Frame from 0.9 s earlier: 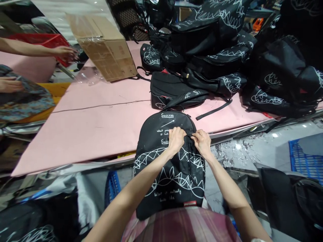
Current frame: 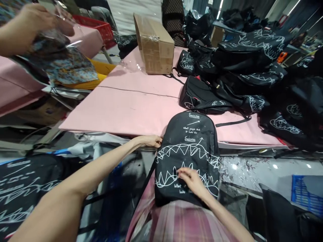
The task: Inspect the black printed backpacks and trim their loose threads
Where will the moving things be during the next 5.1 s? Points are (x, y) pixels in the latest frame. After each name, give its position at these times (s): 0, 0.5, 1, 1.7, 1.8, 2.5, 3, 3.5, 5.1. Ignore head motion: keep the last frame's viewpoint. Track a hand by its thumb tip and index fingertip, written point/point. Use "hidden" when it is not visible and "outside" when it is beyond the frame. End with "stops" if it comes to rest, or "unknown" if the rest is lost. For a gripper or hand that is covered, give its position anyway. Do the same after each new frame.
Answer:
black backpack with white print: (188, 160) (188, 157) (190, 158) (177, 161) (184, 161) (181, 156) (178, 151) (179, 148) (177, 143)
small black thread snips: (180, 173) (176, 183) (178, 185) (213, 143) (206, 147) (196, 180) hidden hidden hidden
right hand: (185, 174)/(179, 173) (174, 185)/(168, 181) (177, 186)/(170, 183) (202, 142)/(196, 141) (201, 145)/(194, 144) (190, 178)/(190, 184) (187, 188)/(188, 190) (185, 186)/(182, 185) unknown

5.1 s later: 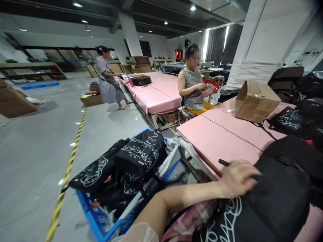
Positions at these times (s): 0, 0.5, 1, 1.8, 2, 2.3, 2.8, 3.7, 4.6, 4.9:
black backpack with white print: (262, 205) (267, 223) outside outside outside (272, 240) (268, 239) outside outside outside
left hand: (251, 187)/(256, 178) outside (274, 235)/outside outside outside outside (279, 193)/(271, 185) (304, 202)/(302, 204) (311, 213)/(311, 198) outside

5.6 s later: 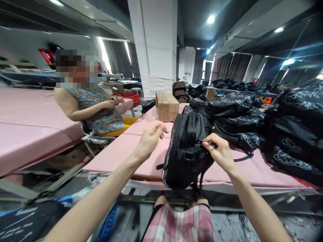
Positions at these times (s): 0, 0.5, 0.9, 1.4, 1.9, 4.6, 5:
black backpack with white print: (188, 151) (188, 157) (181, 156) (179, 156) (173, 160) (165, 179) (169, 165)
small black thread snips: (211, 145) (213, 126) (212, 132) (208, 136) (202, 162) (198, 197) (205, 169)
left hand: (169, 126)/(170, 134) (193, 140)/(189, 142) (180, 117)/(181, 114) (184, 150)/(185, 144) (157, 156)/(162, 137) (173, 172)/(163, 171) (141, 149)/(146, 151)
right hand: (204, 142)/(204, 146) (211, 124)/(209, 124) (207, 130)/(207, 132) (200, 135)/(197, 135) (194, 158)/(189, 151) (185, 202)/(188, 197) (192, 170)/(200, 179)

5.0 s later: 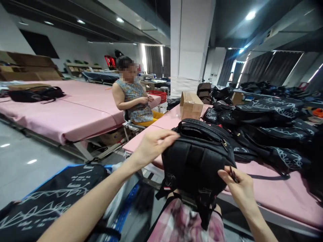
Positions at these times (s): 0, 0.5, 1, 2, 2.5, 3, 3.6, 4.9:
black backpack with white print: (198, 161) (218, 153) (197, 182) (201, 178) (204, 175) (205, 173) (203, 174) (202, 177)
small black thread snips: (234, 175) (223, 180) (218, 183) (225, 166) (231, 165) (237, 163) (238, 167) (223, 163)
left hand: (178, 141)/(179, 143) (195, 128)/(205, 137) (189, 170)/(195, 175) (201, 140)/(201, 140) unknown

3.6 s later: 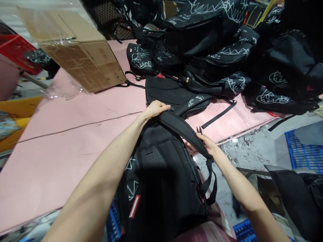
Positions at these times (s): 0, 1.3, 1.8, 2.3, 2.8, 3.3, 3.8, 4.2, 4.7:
black backpack with white print: (161, 178) (160, 192) (159, 192) (160, 193) (160, 193) (160, 196) (159, 197) (154, 195) (151, 190)
small black thread snips: (200, 131) (180, 145) (182, 145) (182, 146) (182, 145) (179, 152) (177, 183) stops
left hand: (170, 107)/(160, 111) (175, 133)/(171, 142) (176, 133)/(172, 142) (176, 133)/(172, 142) (176, 133)/(171, 142) (174, 135)/(171, 144) (156, 195)/(159, 185) (96, 150)/(85, 132) (99, 131)/(99, 138)
right hand: (195, 134)/(190, 139) (184, 145)/(183, 141) (184, 144)/(184, 141) (184, 145)/(183, 144) (184, 146)/(183, 143) (183, 149)/(182, 148) (171, 191)/(172, 172) (175, 186)/(177, 170) (175, 183)/(177, 168)

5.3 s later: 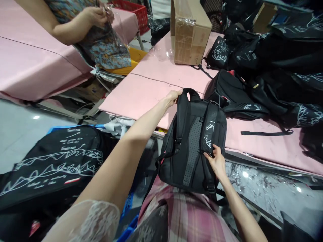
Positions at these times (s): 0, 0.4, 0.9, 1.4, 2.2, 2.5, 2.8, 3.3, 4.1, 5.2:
black backpack with white print: (192, 145) (196, 150) (201, 147) (201, 147) (198, 149) (194, 153) (196, 158) (195, 160) (200, 154) (197, 150)
small black thread snips: (209, 154) (202, 162) (237, 136) (232, 125) (248, 152) (205, 148) (225, 136) (209, 153) (219, 143) (204, 139)
left hand: (184, 91)/(184, 95) (201, 95)/(206, 91) (232, 119)/(230, 120) (232, 117)/(230, 117) (200, 116)/(199, 113) (201, 121)/(199, 120) (200, 134)/(199, 134) (194, 146)/(196, 147) (198, 148)/(199, 150) (198, 147)/(200, 147)
right hand: (206, 152)/(213, 145) (206, 162)/(203, 152) (234, 136)/(235, 133) (231, 125)/(229, 125) (239, 149)/(232, 149) (204, 140)/(195, 141) (221, 130)/(216, 125) (216, 150)/(212, 151) (216, 145)/(217, 136) (203, 141)/(202, 141)

